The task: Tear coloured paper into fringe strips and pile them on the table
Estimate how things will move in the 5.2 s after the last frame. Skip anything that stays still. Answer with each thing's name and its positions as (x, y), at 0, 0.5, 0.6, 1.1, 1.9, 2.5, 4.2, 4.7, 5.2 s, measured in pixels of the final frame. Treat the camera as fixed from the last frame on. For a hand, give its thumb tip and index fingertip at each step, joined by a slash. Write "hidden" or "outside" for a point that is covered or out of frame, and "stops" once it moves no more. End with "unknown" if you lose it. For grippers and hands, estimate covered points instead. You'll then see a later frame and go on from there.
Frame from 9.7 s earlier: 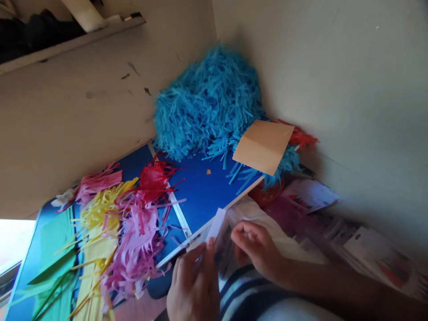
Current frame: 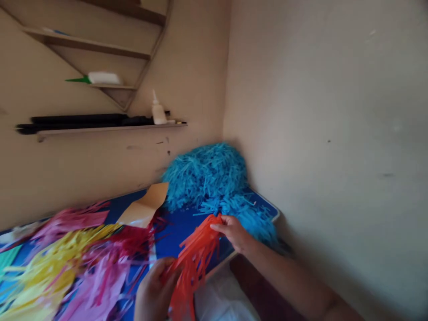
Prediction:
bundle of orange fringed paper: (197, 254) (200, 260) (199, 265) (244, 199) (257, 203) stops
single orange fringed paper sheet: hidden hidden hidden (177, 254) (174, 270) (196, 260) (188, 272) (178, 266) (173, 284)
left hand: (184, 264)/(181, 259) (197, 260)/(194, 258) (194, 260)/(191, 261) (159, 253)/(155, 255) unknown
right hand: (209, 227)/(209, 229) (209, 250)/(219, 251) (213, 248)/(221, 250) (254, 182)/(256, 182) (169, 235)/(163, 225) (205, 263)/(198, 266) (209, 266)/(200, 269) (205, 266)/(196, 270) (193, 285)/(187, 291)

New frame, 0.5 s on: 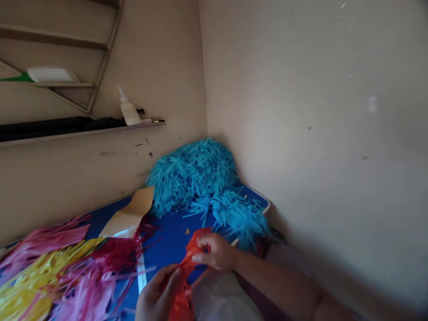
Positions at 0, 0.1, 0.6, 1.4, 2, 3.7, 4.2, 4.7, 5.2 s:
bundle of orange fringed paper: (190, 266) (189, 270) (234, 196) (246, 199) stops
single orange fringed paper sheet: hidden hidden (159, 267) (155, 286) (184, 267) (175, 283) (161, 280) (158, 299) (162, 292)
left hand: (181, 271)/(180, 267) (178, 272)/(177, 272) (136, 271)/(135, 272) unknown
right hand: (192, 260)/(203, 258) (197, 256)/(206, 256) (240, 179)/(242, 178) (147, 250)/(142, 238) (193, 270)/(186, 275) (197, 272)/(188, 277) (190, 275)/(181, 281) (181, 296)/(174, 304) outside

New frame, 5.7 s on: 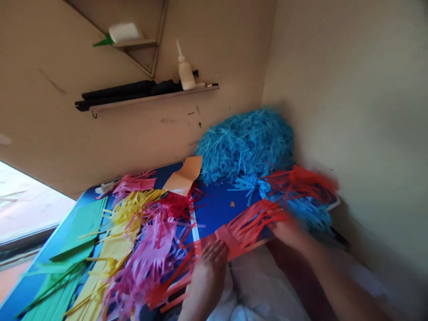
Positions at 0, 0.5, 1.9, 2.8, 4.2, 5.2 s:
single orange fringed paper sheet: (226, 241) (224, 242) (225, 237) (221, 238) (219, 235) (224, 234)
left hand: (221, 260)/(229, 248) (212, 260)/(220, 255) (211, 246)/(214, 244) (206, 249)/(214, 249) (215, 244)/(216, 240) (211, 242)/(216, 244)
right hand: (268, 216)/(261, 208) (237, 243)/(238, 246) (239, 220)/(239, 218) (234, 238)/(233, 236) (225, 233)/(229, 235) (233, 229)/(235, 229)

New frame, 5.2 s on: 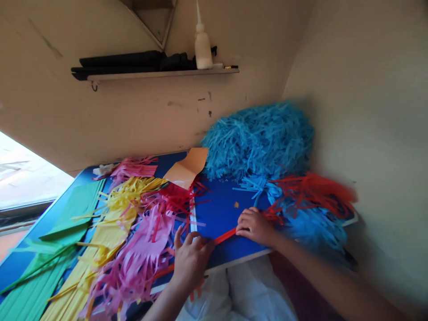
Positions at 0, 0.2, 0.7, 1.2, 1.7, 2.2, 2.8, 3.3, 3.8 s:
single orange fringed paper sheet: (225, 236) (224, 236) (225, 237) (224, 236) (222, 238) (226, 238) (229, 236) (225, 238) (242, 299)
left hand: (210, 244)/(216, 246) (210, 243)/(213, 248) (211, 240)/(211, 247) (217, 244)/(223, 243) (219, 240)/(221, 243) (212, 242)/(213, 245) (216, 240)/(220, 239) (222, 238)/(223, 244) (226, 288)/(234, 286)
right hand: (235, 232)/(237, 232) (236, 230)/(239, 230) (237, 227)/(241, 229) (230, 236)/(233, 237) (225, 235)/(228, 238) (237, 233)/(242, 233) (239, 230)/(239, 231) (228, 239)/(230, 240) (238, 292)/(242, 292)

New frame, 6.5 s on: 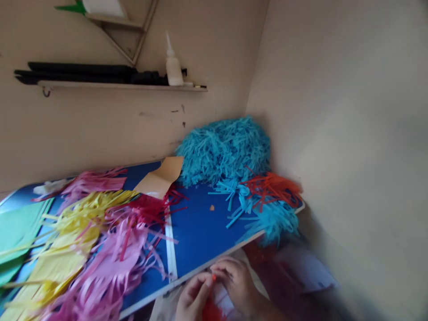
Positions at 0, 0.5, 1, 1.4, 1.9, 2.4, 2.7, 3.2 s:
single orange fringed paper sheet: (213, 296) (208, 316) (209, 317) (210, 319) outside (212, 316) (215, 316) (216, 316)
right hand: (213, 271)/(209, 276) (212, 273)/(211, 278) (214, 277)/(212, 282) (217, 279)/(215, 279) (218, 291)/(223, 297) (221, 293)/(222, 297) stops

